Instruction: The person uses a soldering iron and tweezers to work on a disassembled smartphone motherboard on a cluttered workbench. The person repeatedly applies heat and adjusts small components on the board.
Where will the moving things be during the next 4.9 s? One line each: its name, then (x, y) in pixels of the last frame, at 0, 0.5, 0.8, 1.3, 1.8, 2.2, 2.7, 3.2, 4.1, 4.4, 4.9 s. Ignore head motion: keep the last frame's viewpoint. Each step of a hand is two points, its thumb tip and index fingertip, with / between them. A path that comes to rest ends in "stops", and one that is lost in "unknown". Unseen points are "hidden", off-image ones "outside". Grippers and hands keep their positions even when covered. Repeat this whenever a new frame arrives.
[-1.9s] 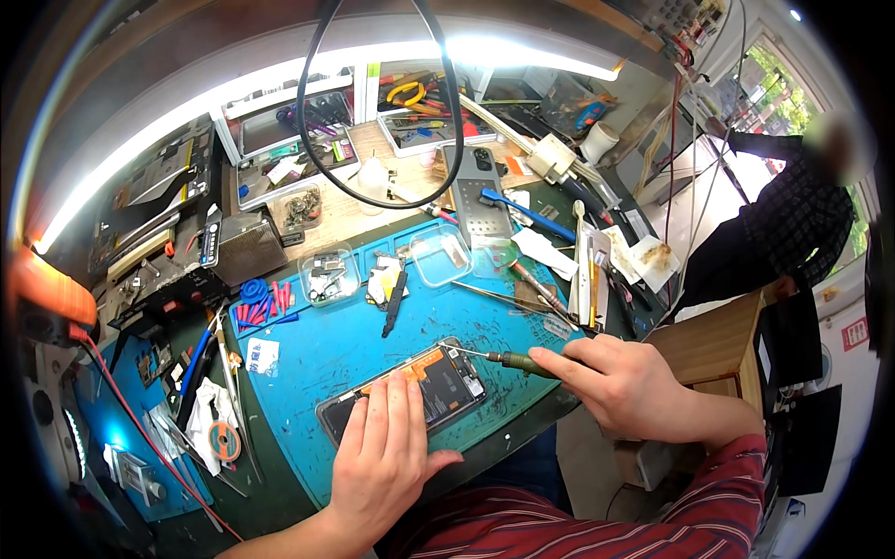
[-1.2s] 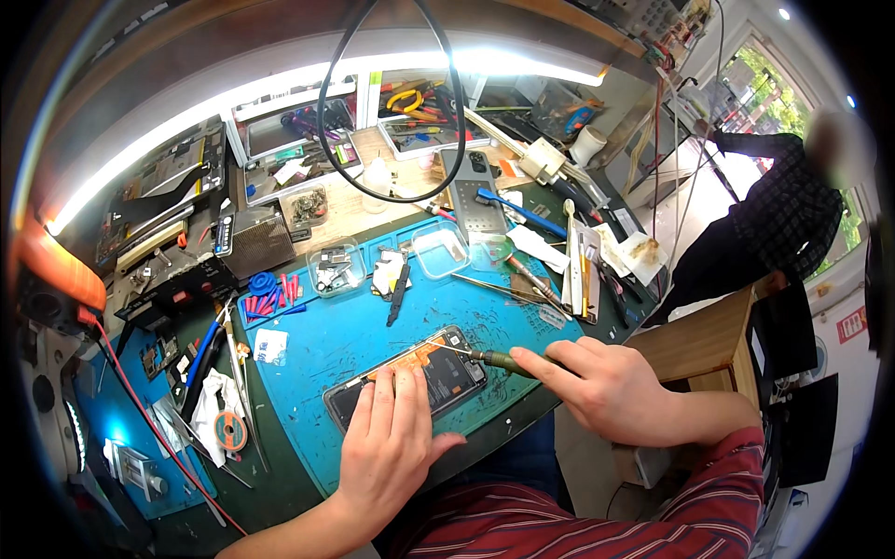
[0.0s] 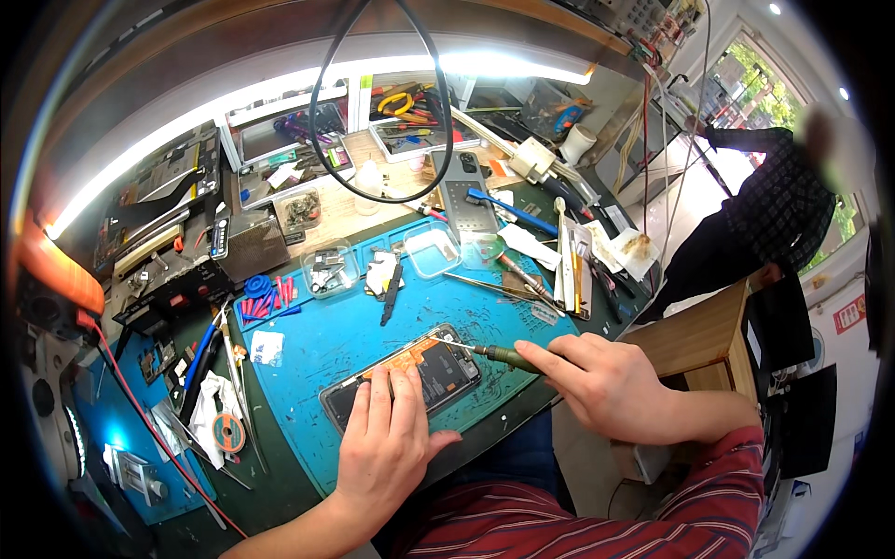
green-handled tool with thin metal tip: (513, 358) (517, 364) (528, 398) (569, 347) (525, 313) (525, 308) (515, 305) (502, 312) (475, 331) (462, 338) (513, 407)
left hand: (446, 439)/(407, 372) (413, 397)/(397, 368) (425, 423)/(422, 414) (374, 443)/(371, 445) (457, 457)/(430, 408) (448, 453)/(416, 400) unknown
right hand: (571, 385)/(524, 346) (568, 363)/(525, 346) (578, 402)/(534, 381) (605, 366)/(575, 332) (571, 312)/(535, 295) (574, 306)/(535, 291) (565, 298)/(525, 288) (553, 301)/(511, 295) (537, 321)/(482, 313) (525, 328)/(469, 320) (568, 392)/(523, 389)

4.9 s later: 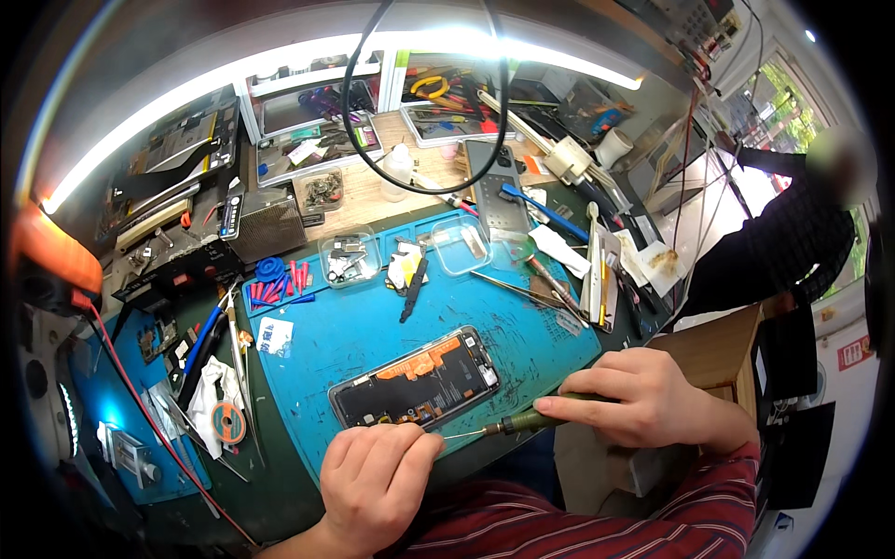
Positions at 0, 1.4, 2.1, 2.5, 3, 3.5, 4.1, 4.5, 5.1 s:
green-handled tool with thin metal tip: (530, 419) (545, 345) (537, 350) (530, 353) (526, 355) (512, 366) (530, 354) (516, 360) (487, 377)
left hand: (426, 449)/(428, 442) (433, 477)/(394, 417) unknown
right hand: (586, 408)/(543, 403) (603, 371)/(567, 337) (598, 375)/(558, 343) (591, 378)/(553, 346) (588, 379)/(547, 349) (577, 387)/(536, 355) (586, 378)/(546, 347) (575, 384)/(534, 353) (548, 403)/(507, 368)

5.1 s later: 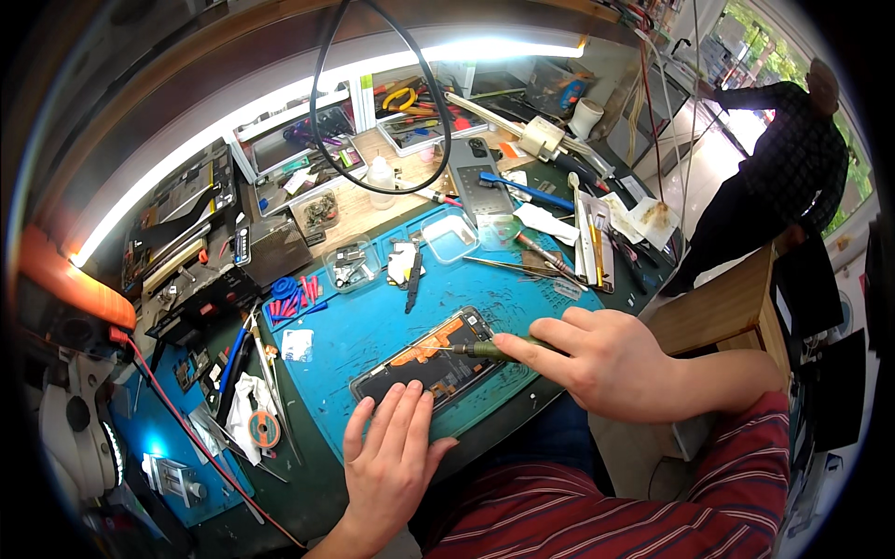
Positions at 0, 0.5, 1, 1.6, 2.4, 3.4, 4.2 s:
green-handled tool with thin metal tip: (492, 351) (494, 359) (497, 359) (487, 366) (460, 381) (441, 401) (439, 393)
right hand: (556, 367)/(508, 338) (558, 384)/(511, 348) (559, 390)/(510, 350) (550, 397)/(502, 358) (522, 410)/(477, 376) (507, 422)/(454, 390) (506, 415)/(453, 385)

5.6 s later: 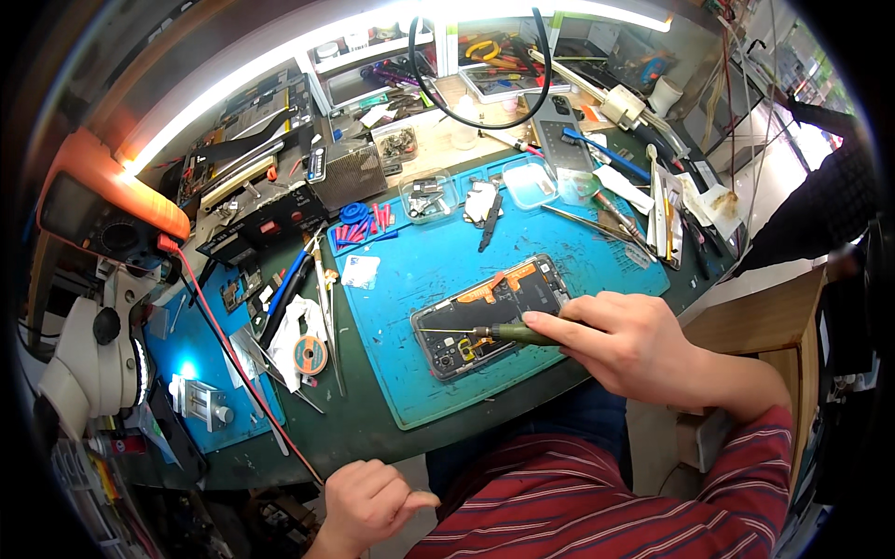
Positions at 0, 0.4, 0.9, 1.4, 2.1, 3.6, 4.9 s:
green-handled tool with thin metal tip: (519, 333) (510, 333) (512, 341) (516, 356) (505, 347) (499, 343) (620, 251)
left hand: (419, 485)/(394, 498) (391, 458)/(372, 441) (411, 406)/(403, 385) stops
right hand: (579, 346)/(534, 317) (580, 346)/(526, 320) (582, 359)/(527, 328) (582, 378)/(531, 342) (572, 377)/(522, 333) (564, 374)/(520, 329) (664, 267)/(638, 233)

